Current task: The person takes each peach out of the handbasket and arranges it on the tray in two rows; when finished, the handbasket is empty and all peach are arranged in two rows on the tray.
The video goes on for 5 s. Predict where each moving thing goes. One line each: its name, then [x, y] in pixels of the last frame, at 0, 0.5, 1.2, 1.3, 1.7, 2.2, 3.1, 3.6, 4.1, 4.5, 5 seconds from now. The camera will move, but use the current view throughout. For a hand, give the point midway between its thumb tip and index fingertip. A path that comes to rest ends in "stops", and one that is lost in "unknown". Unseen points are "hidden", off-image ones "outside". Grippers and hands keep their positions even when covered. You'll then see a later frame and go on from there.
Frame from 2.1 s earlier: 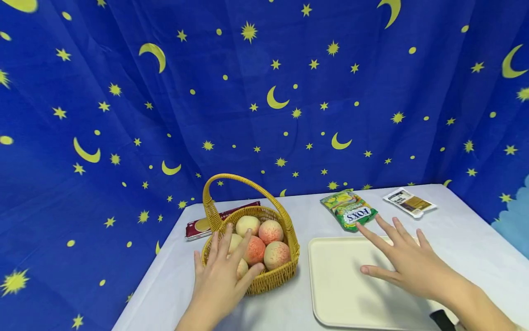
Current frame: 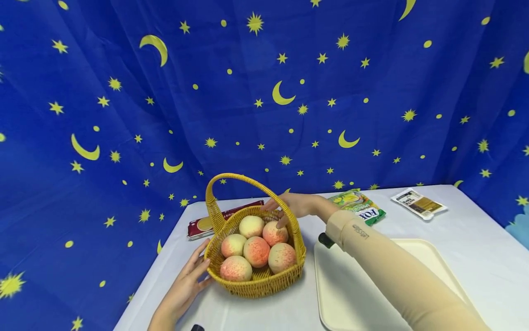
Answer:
pink and yellow peach: [275, 234] [275, 233] [275, 234] [275, 234] [275, 234] [275, 225] [299, 212] [325, 225] [335, 244] [337, 250] [336, 249]
right hand: [267, 219] [266, 228] [271, 233] [271, 234] [271, 235] [270, 225] [298, 213] [325, 224] [336, 241] stops

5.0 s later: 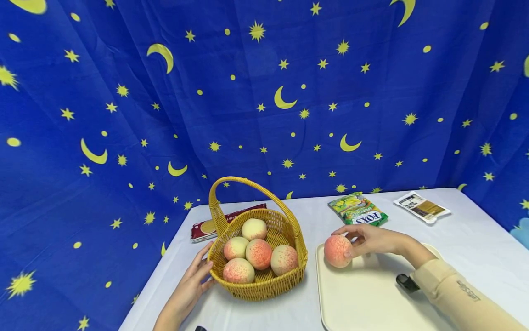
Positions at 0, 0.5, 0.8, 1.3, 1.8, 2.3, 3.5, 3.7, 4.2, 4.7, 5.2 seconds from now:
right hand: [338, 247] [338, 245] [337, 246] [337, 245] [328, 225] [299, 215] [252, 214] [251, 218] [250, 221] [248, 222] [250, 227]

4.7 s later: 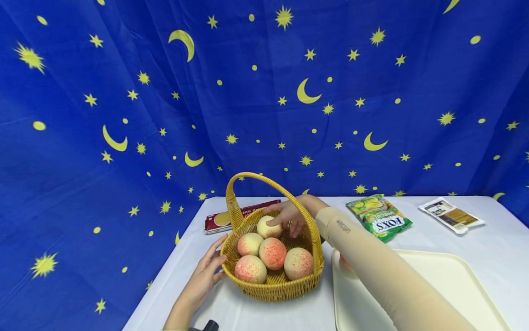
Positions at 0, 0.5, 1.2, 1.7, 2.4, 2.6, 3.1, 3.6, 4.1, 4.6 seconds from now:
pink and yellow peach: [269, 228] [268, 228] [270, 230] [270, 230] [270, 225] [270, 221] [282, 212] [298, 206] [326, 204] [361, 214]
right hand: [263, 219] [265, 224] [267, 227] [267, 230] [268, 224] [268, 220] [280, 210] [299, 204] [328, 201] [365, 214]

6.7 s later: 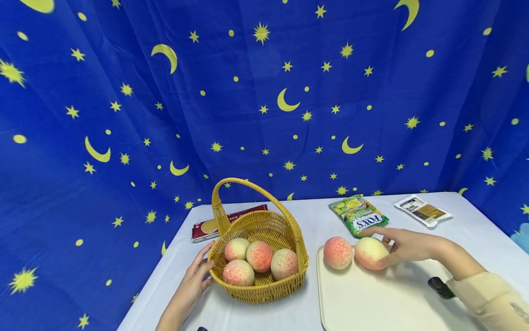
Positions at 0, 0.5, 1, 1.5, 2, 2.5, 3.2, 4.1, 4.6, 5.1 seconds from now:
right hand: [368, 250] [371, 250] [373, 251] [380, 251] [378, 252] [380, 248] [355, 221] [262, 193] [241, 204] [235, 221]

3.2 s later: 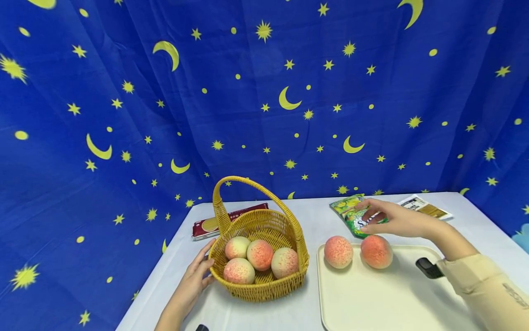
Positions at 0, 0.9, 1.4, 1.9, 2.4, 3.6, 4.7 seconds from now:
right hand: [356, 221] [263, 192] [242, 203] [236, 219] [241, 227] [253, 247] [250, 242]

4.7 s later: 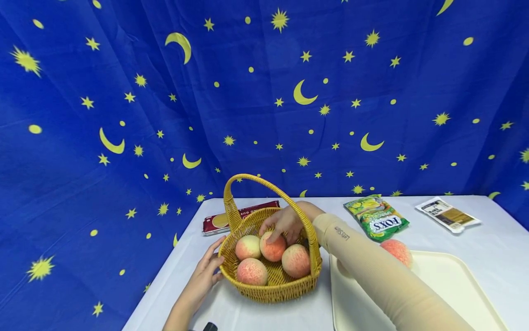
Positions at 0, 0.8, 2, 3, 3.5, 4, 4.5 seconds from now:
reddish pink peach: [273, 246] [274, 243] [274, 248] [288, 219] [323, 208] [360, 213] [406, 227]
right hand: [261, 242] [265, 242] [269, 246] [283, 215] [319, 205] [356, 209] [406, 221]

